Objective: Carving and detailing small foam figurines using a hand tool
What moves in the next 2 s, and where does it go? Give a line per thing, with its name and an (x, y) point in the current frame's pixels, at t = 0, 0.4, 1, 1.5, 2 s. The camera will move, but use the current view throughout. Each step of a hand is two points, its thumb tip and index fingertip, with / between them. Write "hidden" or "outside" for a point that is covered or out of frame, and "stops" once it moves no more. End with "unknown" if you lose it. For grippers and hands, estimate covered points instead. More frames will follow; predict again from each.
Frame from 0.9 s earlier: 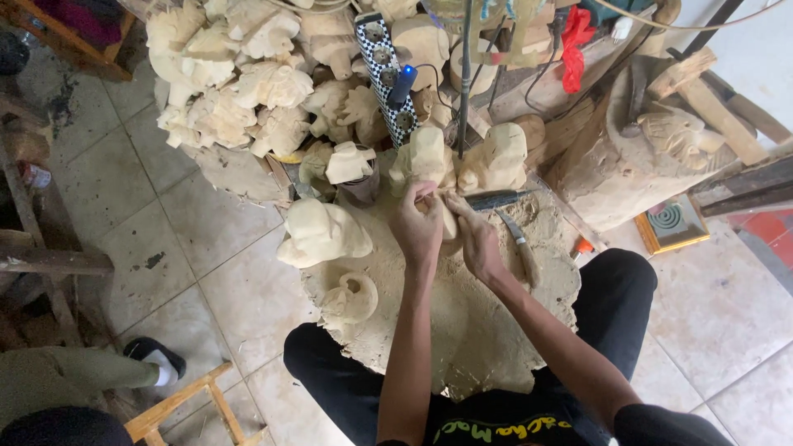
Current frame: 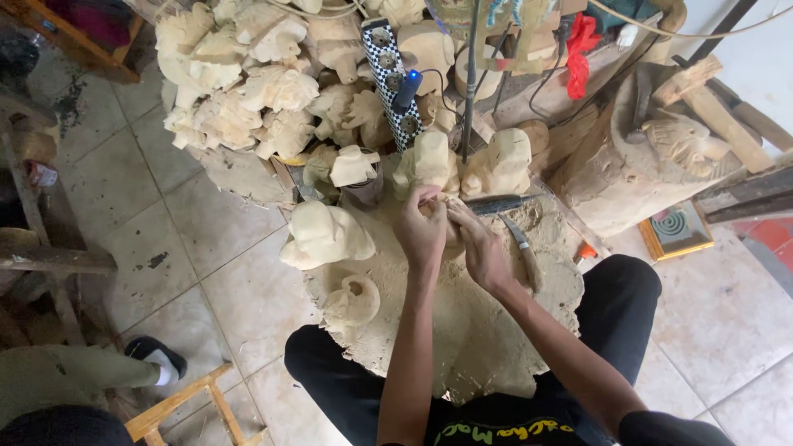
right hand: (461, 228)/(447, 214) (469, 215)/(457, 202) (470, 218)/(459, 199) (464, 219)/(454, 205) (452, 223)/(438, 211)

